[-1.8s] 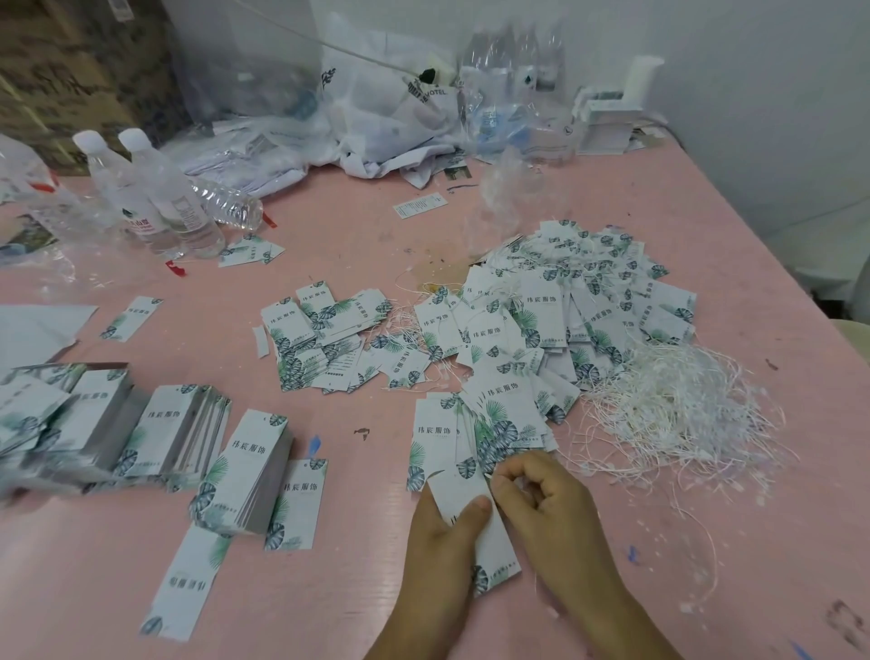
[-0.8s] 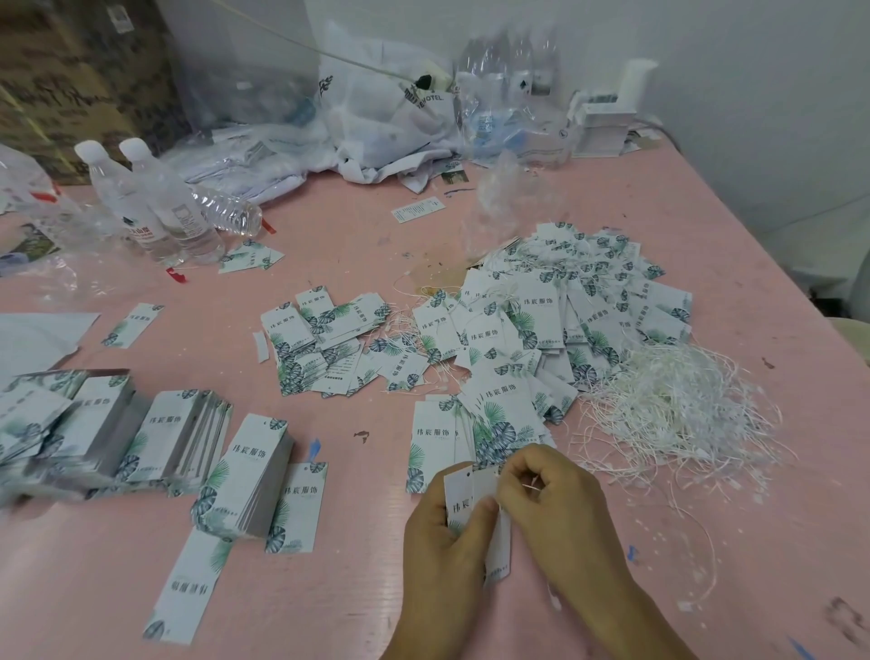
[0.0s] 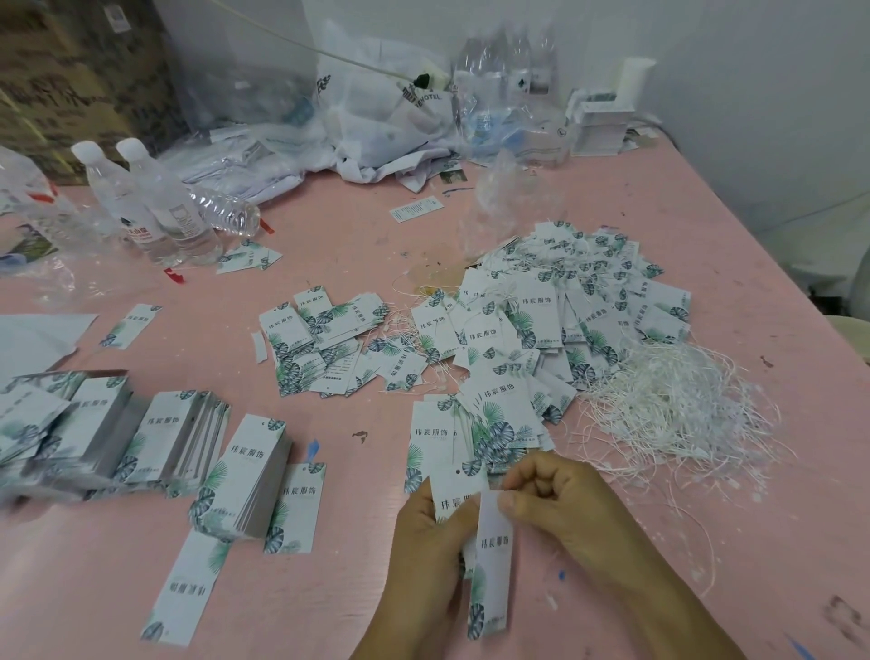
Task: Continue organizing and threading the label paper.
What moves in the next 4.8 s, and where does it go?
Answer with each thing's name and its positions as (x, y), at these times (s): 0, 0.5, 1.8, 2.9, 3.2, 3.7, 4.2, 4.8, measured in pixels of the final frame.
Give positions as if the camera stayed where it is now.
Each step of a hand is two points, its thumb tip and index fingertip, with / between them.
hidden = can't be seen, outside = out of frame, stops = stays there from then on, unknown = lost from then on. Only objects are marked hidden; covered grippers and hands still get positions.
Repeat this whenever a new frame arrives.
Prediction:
leaf-print paper tag: (491, 562) (500, 563) (503, 541) (506, 545) (509, 551) (540, 561) (518, 539) (494, 542)
leaf-print paper tag: (457, 510) (451, 505) (448, 504) (472, 513) (480, 520) (473, 513) stops
white tag string: (498, 493) (509, 503) (478, 480) hidden hidden (443, 478) stops
left hand: (504, 501)/(496, 476) (488, 493)/(474, 463) (461, 489)/(472, 464) (482, 510)/(503, 483) (486, 496)/(488, 484) (419, 469)/(446, 479) (412, 474)/(431, 477) (407, 469)/(422, 474)
right hand: (496, 504)/(503, 498) (510, 490)/(508, 478) (485, 487)/(484, 496) (488, 479)/(491, 488) (480, 483)/(485, 488) (538, 479)/(528, 472) (501, 587)/(478, 559) (500, 567)/(496, 551)

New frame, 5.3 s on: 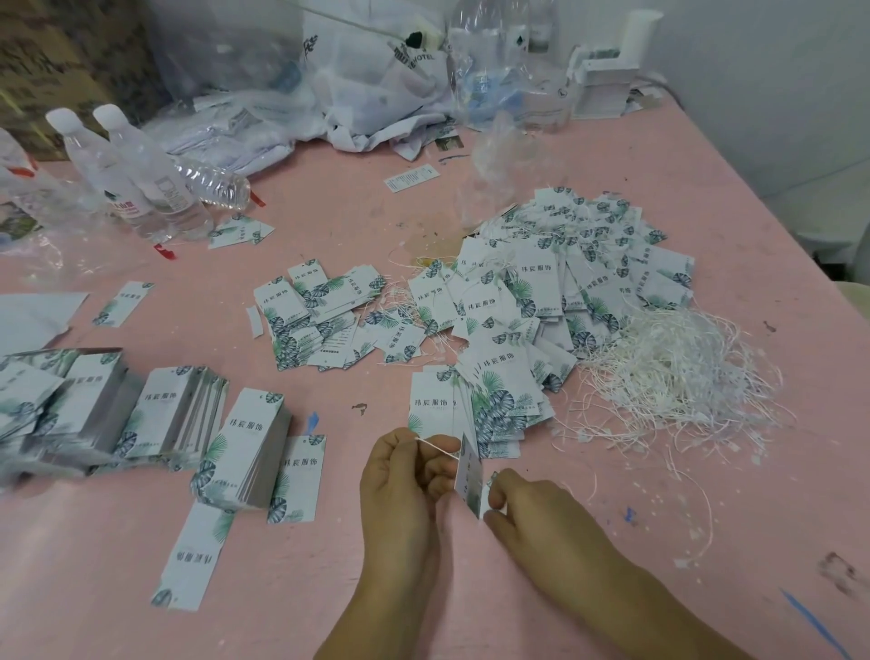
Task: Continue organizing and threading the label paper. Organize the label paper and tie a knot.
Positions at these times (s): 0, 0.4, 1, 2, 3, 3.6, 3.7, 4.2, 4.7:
leaf-print paper tag: (492, 501) (490, 502) (510, 509) (512, 499) (514, 506) (499, 530) (495, 526) (512, 455) (564, 281)
leaf-print paper tag: (469, 475) (472, 469) (503, 505) (510, 494) hidden hidden (504, 530) (507, 456) (561, 282)
white tag string: (438, 448) (439, 450) (503, 454) (523, 464) (522, 471) (449, 425) (432, 424) hidden hidden
left hand: (410, 440)/(420, 440) (420, 439)/(433, 443) (480, 446)/(484, 427) (515, 476)/(523, 473) (524, 479)/(519, 489) (431, 403)/(442, 404) (418, 406)/(426, 404) (519, 475)/(536, 455) (514, 496)/(520, 479)
right hand: (484, 502)/(492, 499) (504, 502)/(501, 497) (527, 468)/(512, 458) (523, 476)/(525, 458) (522, 487)/(507, 438) (479, 531)/(463, 493) (490, 536)/(470, 497) (502, 461)/(498, 419) (567, 281)/(558, 270)

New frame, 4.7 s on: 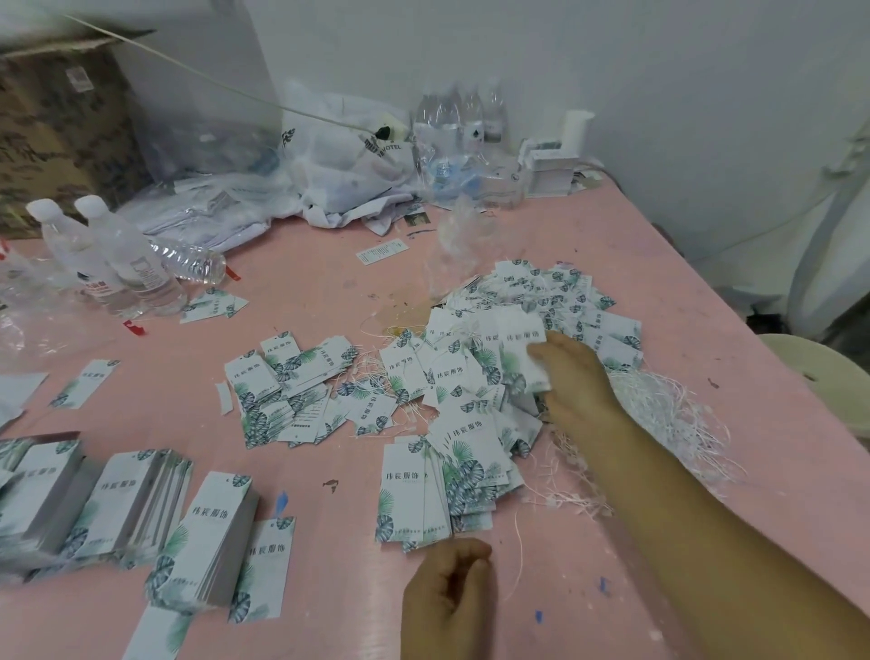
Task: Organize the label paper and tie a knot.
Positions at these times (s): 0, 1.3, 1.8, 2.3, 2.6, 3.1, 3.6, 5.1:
leaf-print paper tag: (523, 351) (506, 346) stops
leaf-print paper tag: (472, 446) (474, 443) (497, 450) (438, 564) (332, 524) (351, 517) (403, 514) (427, 530)
leaf-print paper tag: (401, 491) (401, 491) (401, 491) (401, 491) (401, 491) (402, 483) (460, 523) (433, 519)
white tag string: (518, 551) (518, 551) (518, 551) hidden hidden hidden hidden (516, 527)
left hand: (487, 573)/(493, 554) (474, 553)/(487, 543) (477, 563)/(489, 554) (442, 536)/(456, 518) (351, 516)/(366, 505) (370, 507)/(375, 483) (434, 508)/(462, 483) (434, 503)/(458, 489)
right hand: (526, 351)/(516, 342) (475, 451)/(496, 441) (518, 441)/(525, 469) (461, 544)/(461, 576) (409, 506)/(419, 484) (396, 507)/(419, 508) (465, 533)/(468, 564) (484, 570)/(484, 569)

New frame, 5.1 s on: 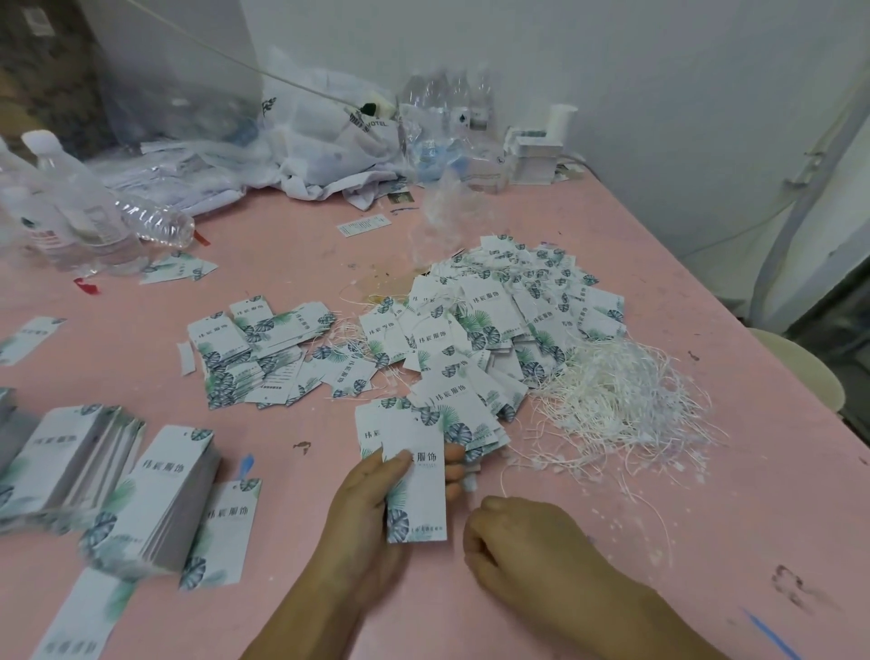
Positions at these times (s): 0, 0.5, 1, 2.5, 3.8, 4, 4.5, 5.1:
leaf-print paper tag: (411, 474) (409, 489) (412, 483) (425, 460) (384, 469) (388, 469) (409, 471) (414, 478)
leaf-print paper tag: (415, 476) (412, 488) (415, 483) (427, 459) (448, 501) (451, 481) (461, 503) (472, 464)
white tag string: (502, 487) (451, 462) (490, 412) (455, 432) (451, 450) (463, 439) (437, 454) (485, 419)
left hand: (417, 456)/(442, 444) (414, 457)/(430, 443) (416, 456)/(437, 438) (442, 456)/(445, 421) (426, 468)/(425, 458) (421, 464)/(425, 452) (446, 455)/(435, 435) (432, 458)/(440, 444)
right hand: (468, 529)/(467, 531) (454, 426)/(447, 432) (483, 374)/(490, 374) (448, 430)/(455, 436) (481, 430)/(478, 431) (507, 407)/(503, 410) (434, 458)/(429, 439) (469, 419)/(475, 426)

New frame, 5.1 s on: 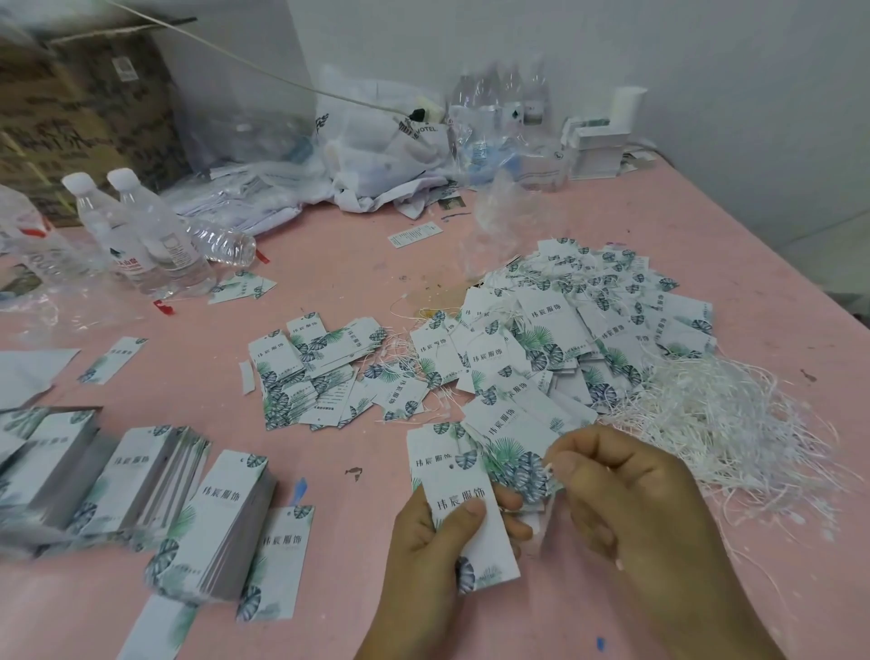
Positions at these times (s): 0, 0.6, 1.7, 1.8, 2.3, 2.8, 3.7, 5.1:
leaf-print paper tag: (469, 525) (476, 529) (501, 566) (496, 565) (471, 524) (476, 533) (516, 563) (531, 571)
leaf-print paper tag: (536, 524) hidden (512, 539) (516, 538) (502, 524) (491, 542) (529, 567) (542, 574)
white tag string: (551, 472) (508, 476) (521, 500) (522, 499) (483, 473) (489, 487) (503, 509) (504, 524)
left hand: (489, 505)/(497, 486) (496, 528)/(486, 486) (494, 510)/(486, 508) (484, 502)/(481, 508) (409, 473)/(410, 479) (442, 513)/(445, 463) (493, 527)/(497, 533) (510, 523)/(498, 547)
right hand: (532, 471)/(539, 478) (476, 475)/(483, 464) (488, 506)/(484, 506) (498, 500)/(488, 496) (566, 462)/(548, 458) (550, 479)/(546, 465) (517, 515)/(505, 500) (505, 523)/(496, 516)

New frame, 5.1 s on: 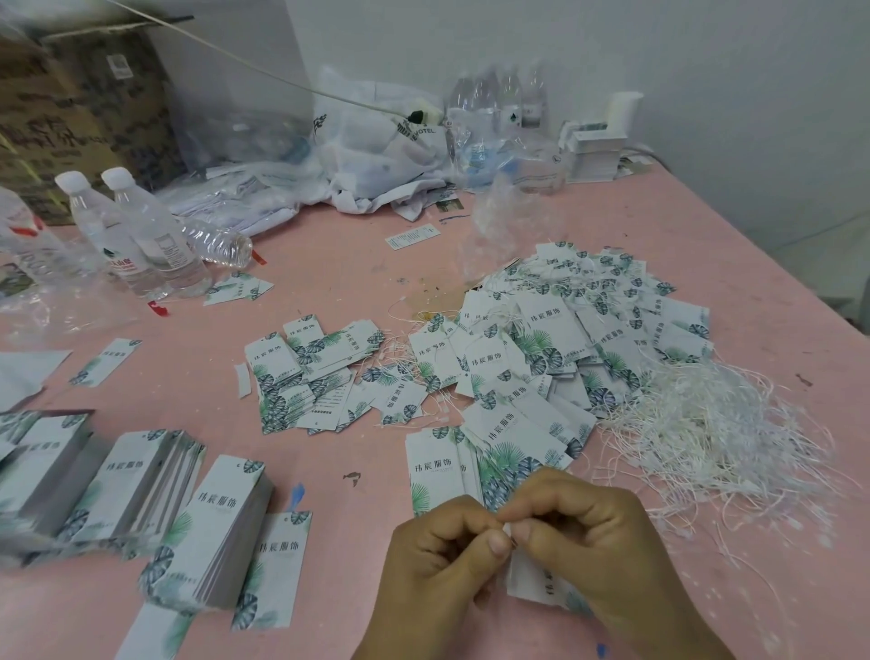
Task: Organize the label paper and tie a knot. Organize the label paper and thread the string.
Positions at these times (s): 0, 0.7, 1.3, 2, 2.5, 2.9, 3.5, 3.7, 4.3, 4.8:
leaf-print paper tag: (536, 580) (474, 580) (484, 514) (522, 490) (535, 336) stops
leaf-print paper tag: (546, 582) (485, 575) (513, 505) (527, 489) (537, 336) stops
white tag string: (507, 531) (416, 513) (438, 474) hidden hidden hidden hidden hidden hidden hidden
leaf-print paper tag: hidden hidden hidden hidden (512, 447) (512, 447) (512, 447) (512, 447) (545, 446) (532, 450)
left hand: (513, 530)/(500, 553) (411, 461)/(427, 474) (439, 468)/(438, 475) (489, 512)/(497, 485) (470, 503)/(486, 489) (496, 530)/(466, 473) (475, 508)/(462, 464) (454, 505)/(451, 472) (444, 491)/(403, 463) (411, 479)/(412, 461)
right hand: (507, 530)/(499, 524) (468, 580)/(451, 503) (503, 499)/(497, 465) (521, 489)/(519, 455) (569, 318)/(577, 291) (504, 446)/(532, 395) (528, 451)/(553, 441) (528, 457)/(551, 470) (556, 437)/(558, 470) (548, 440)/(551, 458)

